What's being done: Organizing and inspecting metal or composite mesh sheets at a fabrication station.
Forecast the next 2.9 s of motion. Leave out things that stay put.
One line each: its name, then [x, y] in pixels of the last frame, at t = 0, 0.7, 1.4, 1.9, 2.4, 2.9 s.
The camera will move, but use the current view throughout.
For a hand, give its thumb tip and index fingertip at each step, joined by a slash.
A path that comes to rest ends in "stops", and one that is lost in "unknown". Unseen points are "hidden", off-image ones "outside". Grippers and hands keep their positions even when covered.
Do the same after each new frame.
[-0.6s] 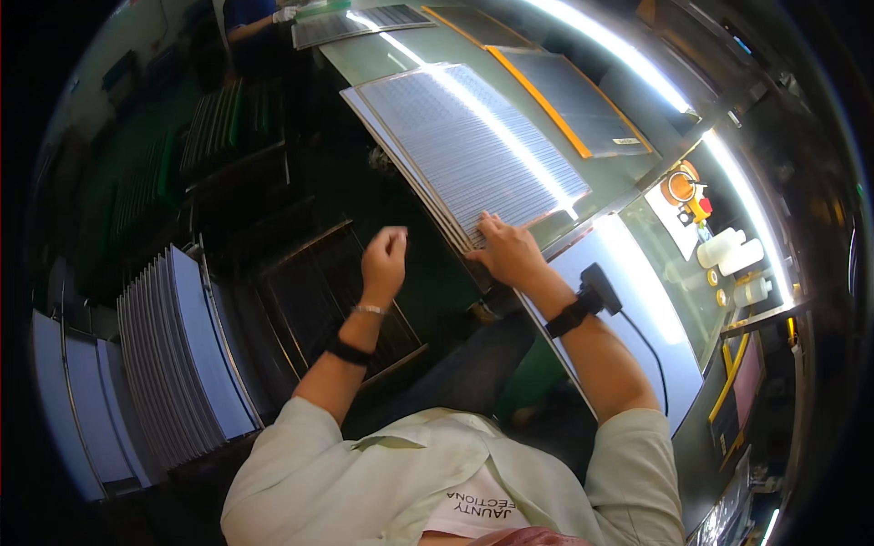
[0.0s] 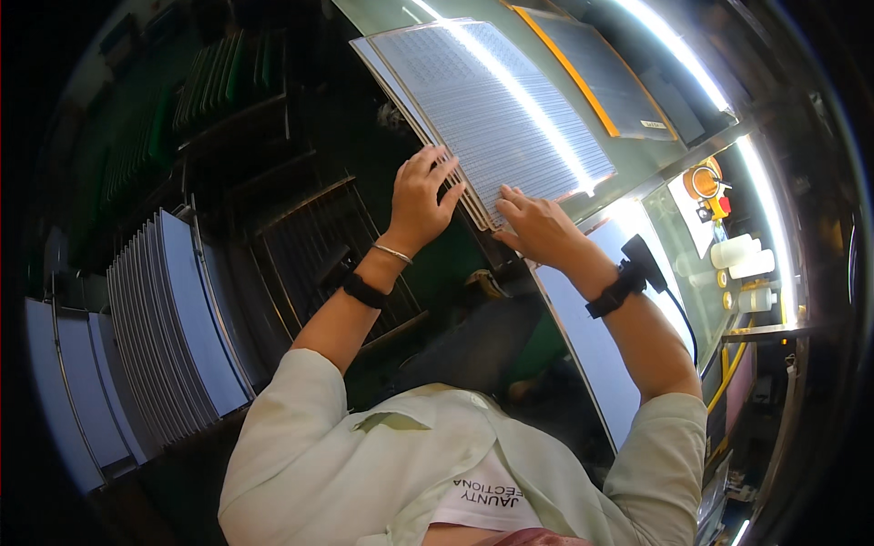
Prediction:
transparent film sheet with printed pattern: [489, 116] [492, 113] [499, 74] [645, 157] [651, 359] [638, 363]
left hand: [462, 186]/[456, 163] [466, 189]/[474, 200] [489, 151]/[476, 116] [458, 41]/[510, 81] [640, 205]/[638, 207] [630, 195]/[628, 198]
right hand: [498, 234]/[510, 210] [508, 227]/[506, 210] [582, 94]/[576, 94] [787, 352]/[790, 343] [643, 472]/[642, 472] [620, 473]/[617, 479]

